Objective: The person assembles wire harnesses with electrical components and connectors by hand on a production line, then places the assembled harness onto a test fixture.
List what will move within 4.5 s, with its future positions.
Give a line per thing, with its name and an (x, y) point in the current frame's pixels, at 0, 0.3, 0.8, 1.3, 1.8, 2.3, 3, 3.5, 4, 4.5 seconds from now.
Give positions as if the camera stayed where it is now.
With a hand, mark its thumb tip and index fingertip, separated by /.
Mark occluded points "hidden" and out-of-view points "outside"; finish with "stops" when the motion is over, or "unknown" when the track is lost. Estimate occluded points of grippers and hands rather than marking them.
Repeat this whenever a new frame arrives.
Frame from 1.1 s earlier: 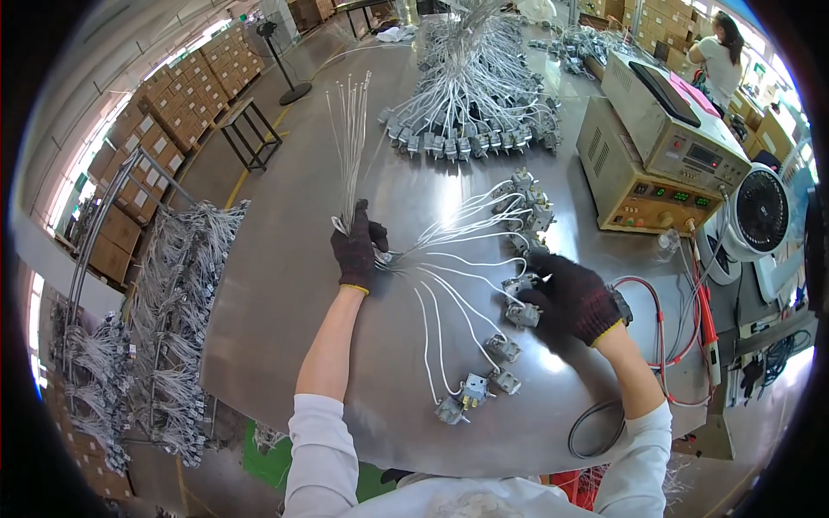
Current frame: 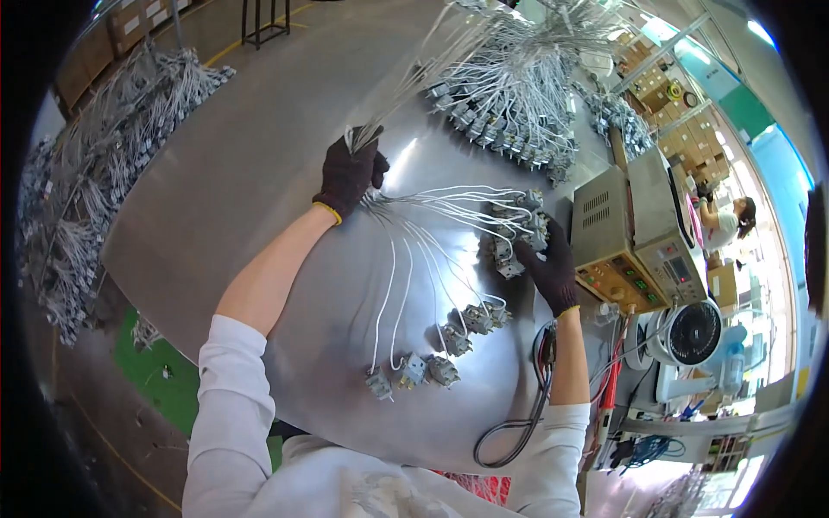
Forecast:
bundle of white wires with metal components: (422, 228) (423, 234) (418, 251) (418, 244) (413, 252) (415, 251) (411, 255) (405, 259) (421, 252) (408, 244)
left hand: (378, 132)/(380, 148) (380, 133)/(382, 153) (383, 140)/(388, 138) (383, 137)/(388, 138) (380, 134)/(383, 146) (385, 139)/(387, 144) (388, 142)/(389, 142) (391, 144)/(395, 141) (399, 145)/(403, 151) (407, 149)/(409, 148)
right hand: (517, 245)/(537, 216) (511, 280)/(539, 253) (524, 287)/(537, 267) (527, 281)/(549, 255) (523, 278)/(529, 256) (503, 304)/(510, 282) (538, 278)/(552, 254) (520, 306)/(519, 285) (524, 276)/(531, 248) (533, 279)/(536, 254)

